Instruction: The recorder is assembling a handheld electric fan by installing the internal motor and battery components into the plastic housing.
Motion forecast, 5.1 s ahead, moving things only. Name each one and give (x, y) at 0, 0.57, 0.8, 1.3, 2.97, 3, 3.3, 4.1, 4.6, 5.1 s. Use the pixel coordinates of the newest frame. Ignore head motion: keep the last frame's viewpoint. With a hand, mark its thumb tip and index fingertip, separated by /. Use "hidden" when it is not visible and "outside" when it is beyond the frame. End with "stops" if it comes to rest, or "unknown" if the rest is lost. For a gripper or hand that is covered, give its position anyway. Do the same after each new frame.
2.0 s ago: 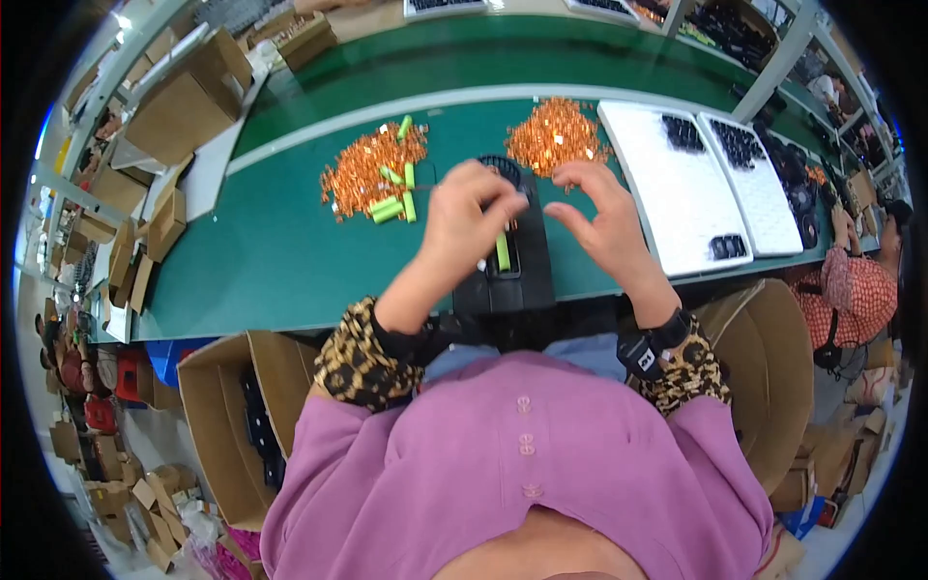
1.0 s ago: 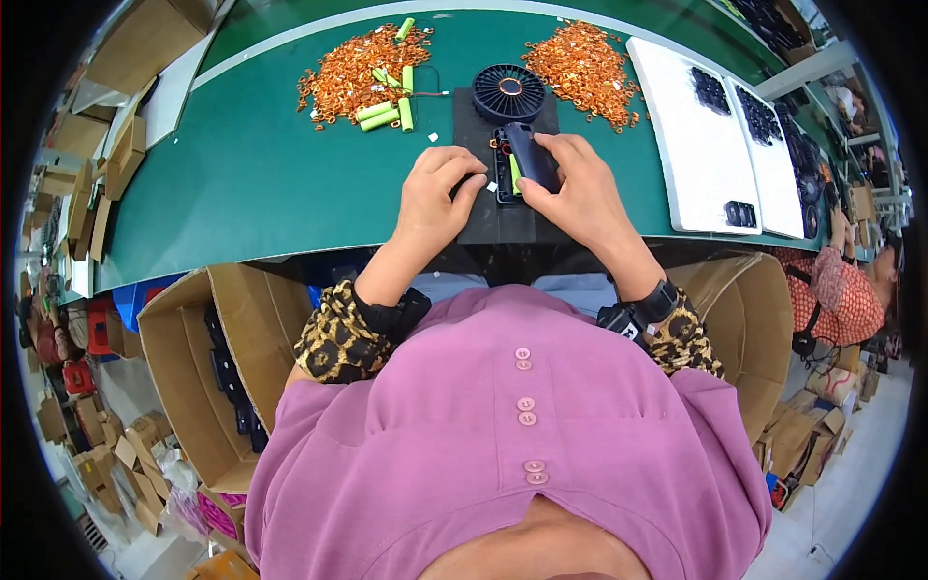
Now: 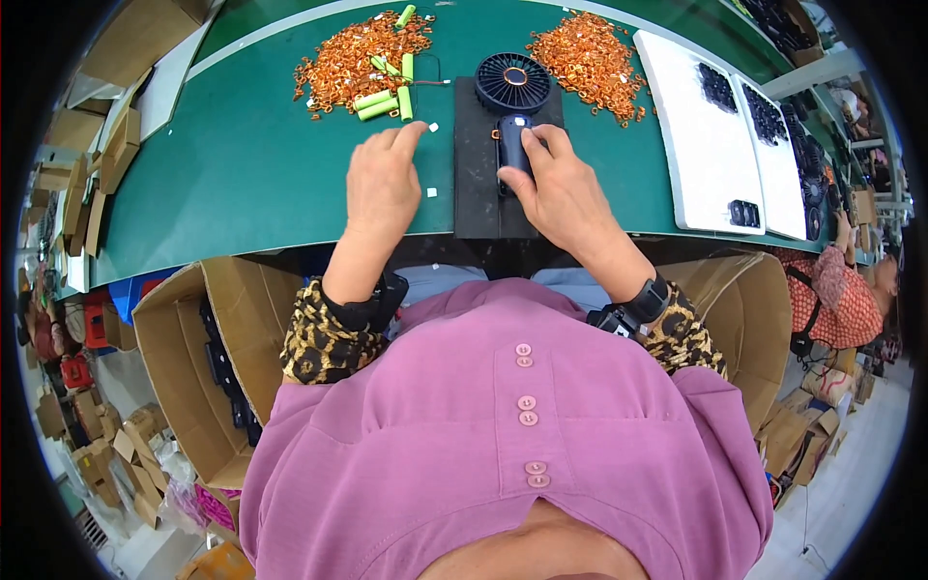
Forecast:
dark blue handheld fan: (513, 116) (512, 117) (513, 117) (513, 178) outside stops
dark blue handle cover: (515, 151) (516, 154) (515, 154) (512, 183) hidden hidden hidden hidden hidden hidden
dark plastic handle housing shell: hidden hidden hidden hidden hidden hidden hidden (179, 356) (265, 122) (263, 159)
dark plastic handle housing shell: hidden hidden hidden hidden hidden hidden hidden (163, 340) (273, 99) (277, 104)
left hand: (415, 155)/(421, 143) (432, 162)/(439, 154) (433, 163)/(440, 155) (541, 96)/(559, 65) (238, 306)/(233, 298) (238, 310)/(233, 304) (246, 295)/(241, 290) (183, 359)/(177, 366) (266, 129)/(256, 114) (282, 105)/(271, 82)
right hand: (506, 176)/(529, 135) (507, 193)/(529, 133) (500, 198)/(525, 137) (481, 113)/(495, 66) outside outside outside (632, 82)/(623, 67) (612, 181)/(612, 164) (685, 346)/(691, 343)

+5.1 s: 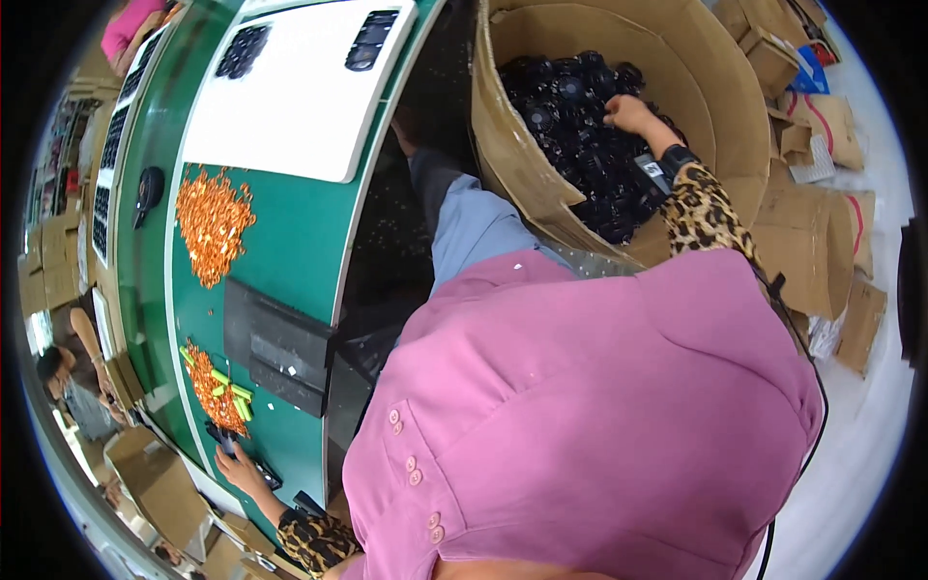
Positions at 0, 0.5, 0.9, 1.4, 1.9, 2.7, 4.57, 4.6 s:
round fan head with wired circuit board: hidden hidden hidden hidden hidden (471, 10) (252, 428) (252, 427)
dark plastic handle housing shell: (232, 449) (243, 474) stops
dark plastic handle cover shell: (219, 434) (231, 453) stops
green battery with wire lead: (217, 391) (217, 391) (217, 391) (217, 391) (217, 391) (217, 391) (240, 443) (241, 442)
left hand: (234, 444)/(216, 444) (204, 436)/(190, 431) (227, 374)/(208, 354) (289, 395)/(267, 373) (317, 375)/(298, 357) (347, 303)/(313, 264) (225, 424)/(198, 417) (225, 423)/(198, 415)
right hand: (604, 122)/(606, 109) (590, 240)/(581, 213) (596, 232)/(587, 211) (601, 235)/(583, 205) (597, 226)/(595, 206) (487, 27)/(461, 17) (216, 412)/(211, 409) (217, 411)/(211, 407)

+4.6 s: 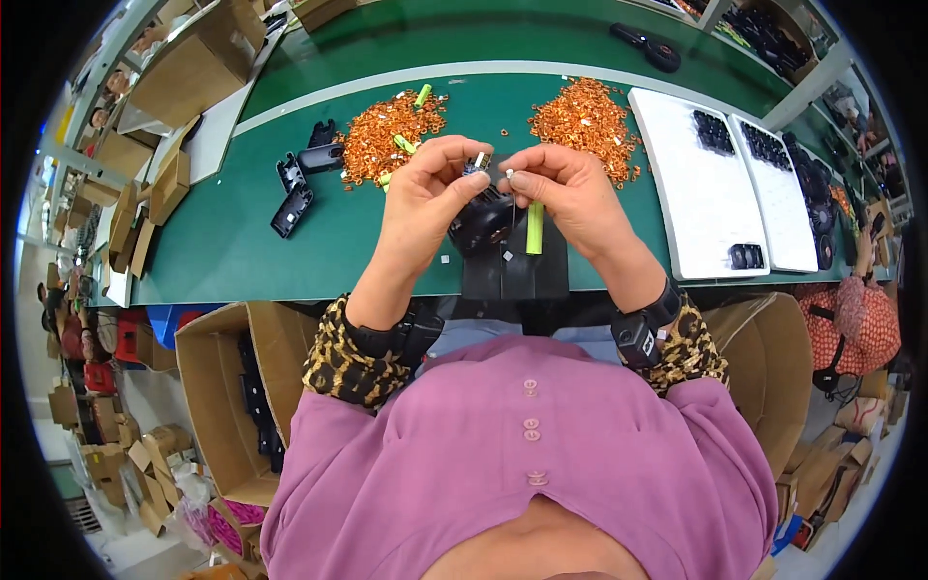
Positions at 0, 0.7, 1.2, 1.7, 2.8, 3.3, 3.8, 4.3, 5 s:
round fan head with wired circuit board: (483, 219) (507, 234) (514, 240) (537, 192) (551, 141) (534, 164) (548, 151) (552, 169) (494, 157)
dark plastic handle housing shell: (291, 212) (291, 212) (291, 212) (291, 212) (326, 217) (478, 209) (512, 248) (517, 261) (500, 233)
green battery with wire lead: (534, 229) (546, 234) (549, 249) (476, 193) (479, 254) (500, 267) (486, 286) (490, 305) (526, 239)
left hand: (482, 181)/(476, 139) (498, 192)/(513, 163) (498, 202)/(524, 184) (464, 141)/(465, 113) (317, 197)/(325, 183) (471, 155)/(481, 152) (508, 190)/(538, 197) (540, 225)/(543, 220) (483, 219)/(481, 194)
right hand: (512, 176)/(501, 164) (528, 182)/(527, 165) (530, 193)/(537, 169) (542, 246)/(550, 181) (584, 114)/(553, 108) (556, 121)/(524, 117) (569, 124)/(552, 103) (567, 150)/(556, 116) (486, 132)/(480, 126)

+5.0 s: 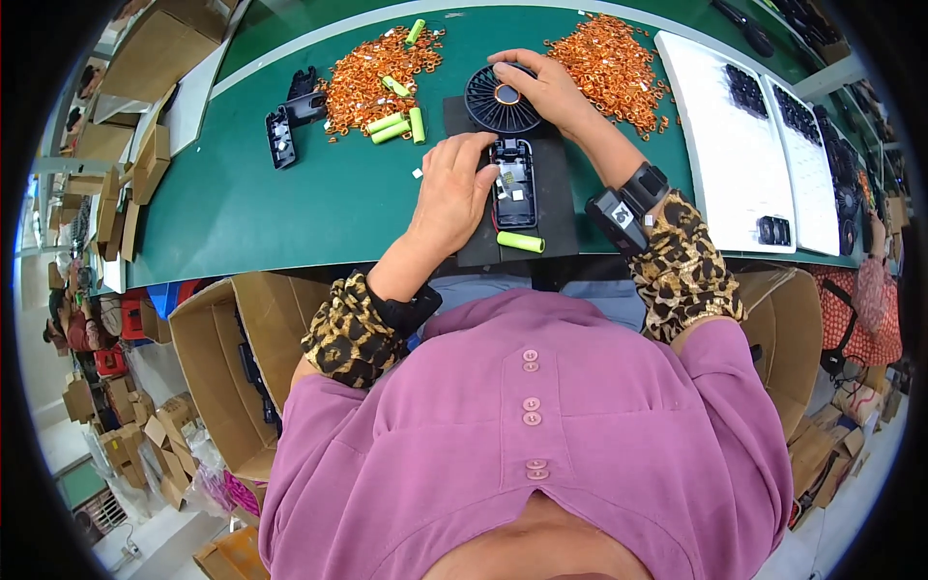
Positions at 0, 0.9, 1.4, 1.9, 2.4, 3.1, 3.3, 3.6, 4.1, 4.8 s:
left hand: (494, 168)/(491, 140) (492, 175)/(498, 157) (493, 159)/(490, 152) (490, 157)/(488, 149) (493, 158)/(489, 148) (489, 179)/(487, 157) (490, 178)/(489, 159) (490, 179)/(487, 165) (489, 180)/(484, 167) (482, 165)/(504, 154)
right hand: (496, 70)/(488, 63) (534, 229)/(509, 212) (525, 182)/(531, 144) (520, 163)/(518, 131) (511, 147)/(515, 142) (523, 149)/(528, 149) (519, 147)/(522, 148) (516, 150)/(519, 150) (515, 154)/(520, 152) (548, 140)/(540, 129)

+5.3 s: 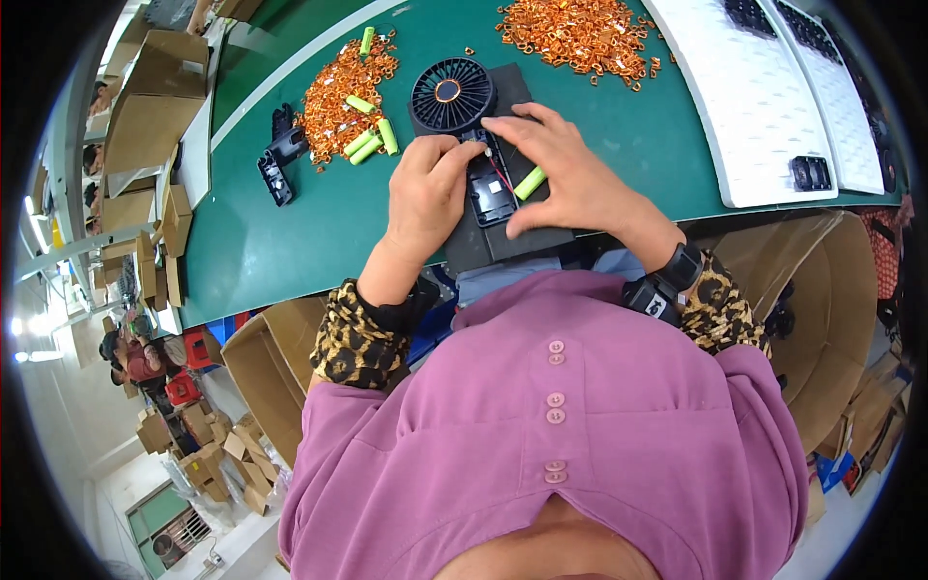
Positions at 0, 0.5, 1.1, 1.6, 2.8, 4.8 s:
left hand: (461, 170)/(480, 149) (458, 173)/(479, 153) (456, 174)/(476, 152) (455, 172)/(477, 149) (450, 157)/(466, 129) (471, 154)/(466, 145)
right hand: (508, 212)/(492, 126) (509, 224)/(487, 124) (508, 228)/(483, 128) (509, 227)/(486, 124) (546, 182)/(529, 137) (510, 147)/(503, 140)

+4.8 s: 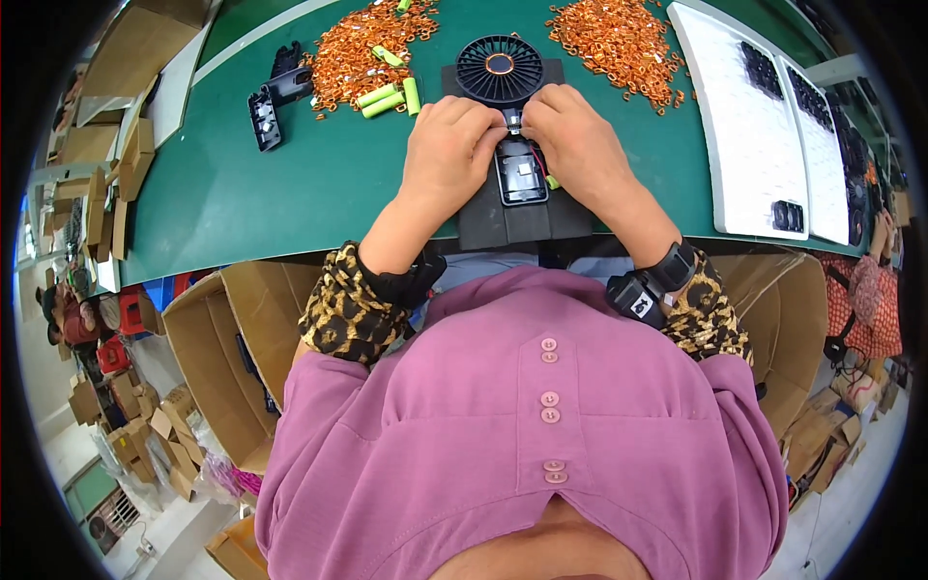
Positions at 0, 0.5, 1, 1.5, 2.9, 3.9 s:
green battery with wire lead: (552, 181) (552, 181) (577, 181) (556, 171) (528, 157) (529, 173)
left hand: (496, 132)/(495, 121) (494, 136)/(508, 117) (502, 152)/(550, 129) (515, 160)/(523, 144) (501, 149)/(511, 139) (481, 118)/(491, 97)
right hand: (536, 134)/(534, 126) (559, 131)/(560, 106) (589, 195)/(589, 177) (568, 176)/(556, 150) (529, 200)/(525, 170) (553, 164)/(552, 137)

